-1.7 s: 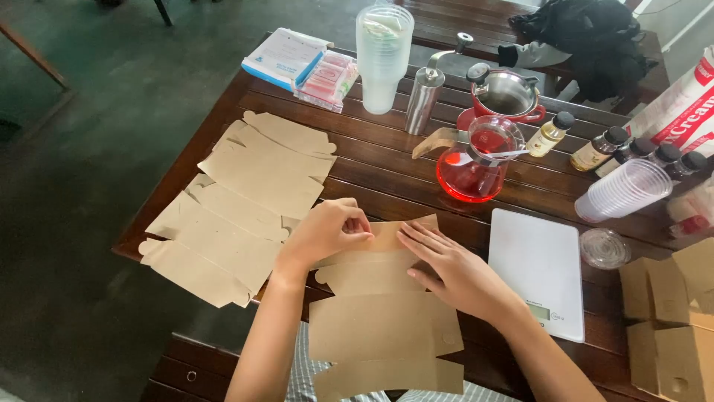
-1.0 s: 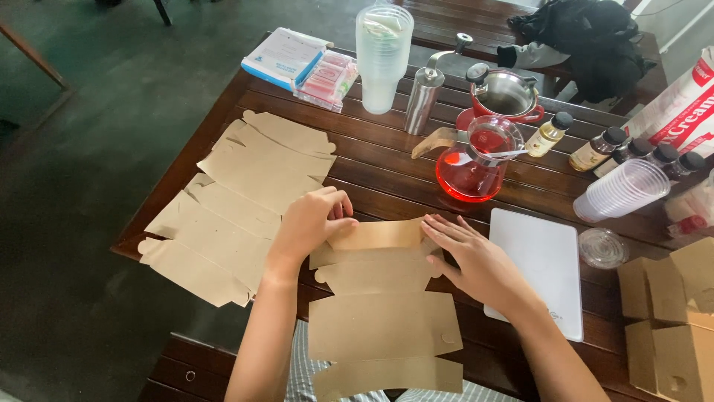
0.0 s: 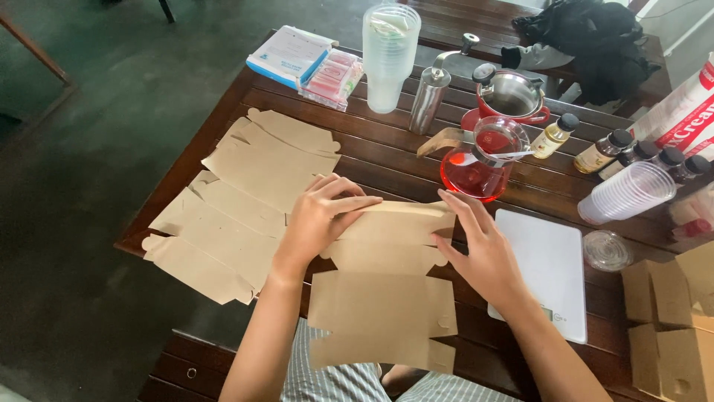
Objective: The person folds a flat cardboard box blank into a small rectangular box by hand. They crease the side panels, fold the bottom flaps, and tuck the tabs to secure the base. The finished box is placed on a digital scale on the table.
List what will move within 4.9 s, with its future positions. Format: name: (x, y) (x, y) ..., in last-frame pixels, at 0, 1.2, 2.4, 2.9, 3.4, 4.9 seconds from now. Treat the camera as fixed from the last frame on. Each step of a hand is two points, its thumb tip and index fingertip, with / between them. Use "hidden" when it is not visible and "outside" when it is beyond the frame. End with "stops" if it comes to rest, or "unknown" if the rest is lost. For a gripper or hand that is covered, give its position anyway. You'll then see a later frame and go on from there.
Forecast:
brown cardboard box blank: (382, 285) (394, 315) (392, 313) (393, 314) (397, 311) (371, 244)
left hand: (366, 207)/(378, 205) (396, 333)/(392, 282) (352, 307)/(344, 259) (354, 331)/(333, 265) (363, 315)/(344, 263) (349, 330)/(351, 312)
right hand: (437, 237)/(440, 192) (438, 335)/(411, 262) (423, 325)/(408, 254) (441, 330)/(418, 250) (425, 310)/(411, 236) (398, 319)/(390, 314)

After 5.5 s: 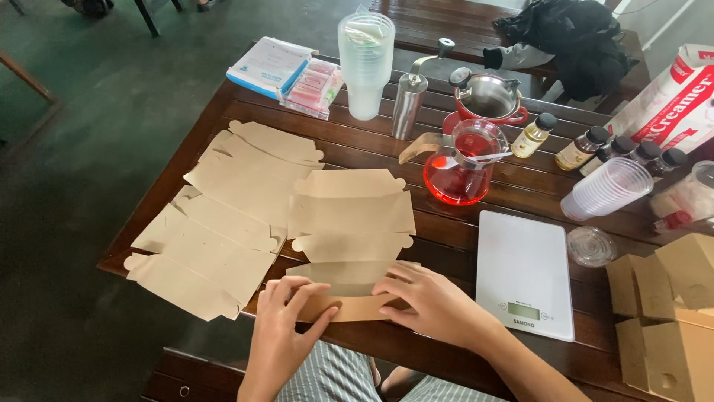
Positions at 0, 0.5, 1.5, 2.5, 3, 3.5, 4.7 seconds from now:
left hand: (336, 309)/(327, 289) (353, 313)/(335, 289) (316, 317)/(300, 286) (317, 313)/(320, 298) (332, 282)/(292, 236) (336, 282)/(305, 236) (325, 288)/(302, 239)
right hand: (380, 308)/(379, 299) (358, 306)/(370, 296) (399, 317)/(397, 282) (416, 294)/(418, 297) (400, 265)/(400, 224) (358, 340)/(335, 296) (423, 316)/(401, 295)

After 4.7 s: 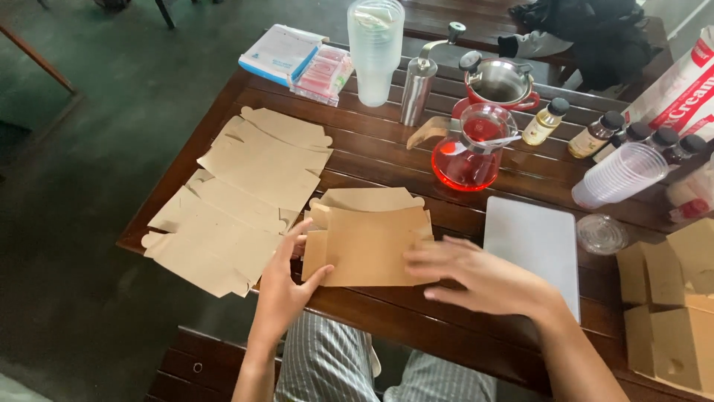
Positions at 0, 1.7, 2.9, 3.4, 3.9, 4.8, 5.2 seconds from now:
brown cardboard box blank: (368, 240) (356, 215) (347, 219) (355, 237) (384, 259) (394, 267) (392, 272)
left hand: (332, 267)/(310, 220) (385, 380)/(371, 378) unknown
right hand: (427, 296)/(406, 277) (413, 245)/(410, 242) (394, 270)/(396, 269) (418, 265)/(431, 269) (473, 256)/(479, 267) (438, 245)/(429, 228) (431, 253)/(412, 232)

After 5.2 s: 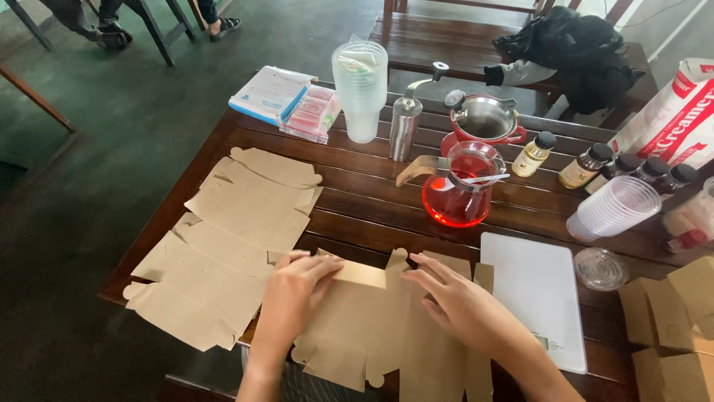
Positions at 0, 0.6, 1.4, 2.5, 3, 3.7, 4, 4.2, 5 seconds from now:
left hand: (336, 273)/(342, 264) (336, 277)/(341, 252) (327, 274)/(328, 254) (334, 276)/(331, 243) (335, 282)/(336, 266) (348, 286)/(345, 256) (354, 288)/(348, 251) (356, 289)/(347, 252) (355, 299)/(361, 278)
right hand: (426, 299)/(405, 276) (427, 299)/(404, 276) (418, 300)/(409, 281) (402, 287)/(402, 242) (399, 290)/(398, 240) (391, 301)/(377, 273) (386, 295)/(382, 243) (385, 287)/(382, 236) (372, 320)/(359, 287)

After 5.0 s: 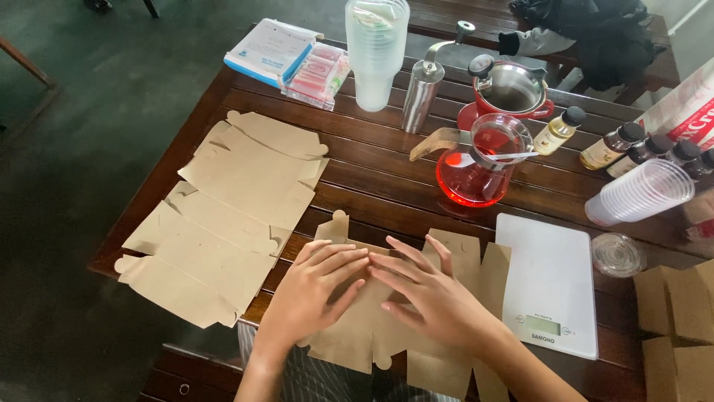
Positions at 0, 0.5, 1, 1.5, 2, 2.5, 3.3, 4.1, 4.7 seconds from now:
brown cardboard box blank: (388, 307) (388, 308) (391, 308) (390, 307) (390, 307) (390, 307) (372, 320) (341, 301) (338, 302)
left hand: (366, 282)/(372, 260) (357, 265)/(363, 247) (351, 258)/(357, 241) (362, 268)/(365, 244) (366, 278)/(367, 245) (355, 268)/(364, 245) (317, 259)/(320, 246) (384, 329)/(379, 289) (383, 323)/(377, 289)
right hand: (382, 303)/(369, 269) (393, 302)/(378, 260) (413, 299)/(393, 265) (408, 308)/(388, 269) (400, 301)/(384, 260) (422, 292)/(411, 260) (430, 261)/(423, 246) (403, 271)/(390, 255) (378, 309)/(369, 260)

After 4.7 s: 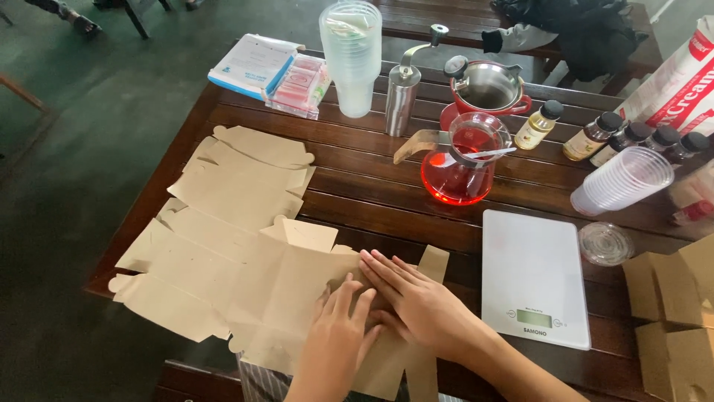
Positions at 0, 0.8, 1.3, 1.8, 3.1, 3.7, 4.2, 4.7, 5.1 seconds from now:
brown cardboard box blank: (332, 307) (332, 311) (331, 309) (331, 309) (348, 317) (373, 324) (396, 329) (398, 301) (415, 302)
left hand: (379, 326)/(371, 292) (383, 326)/(370, 292) (382, 326)/(368, 293) (382, 327)/(369, 296) (386, 364)/(392, 363) unknown
right hand: (371, 312)/(359, 264) (420, 316)/(403, 271) (432, 277)/(418, 243) (425, 293)/(431, 288) (441, 259)/(437, 246) (436, 372)/(379, 271) (447, 285)/(398, 285) (438, 294)/(434, 271) (458, 273)/(434, 263)

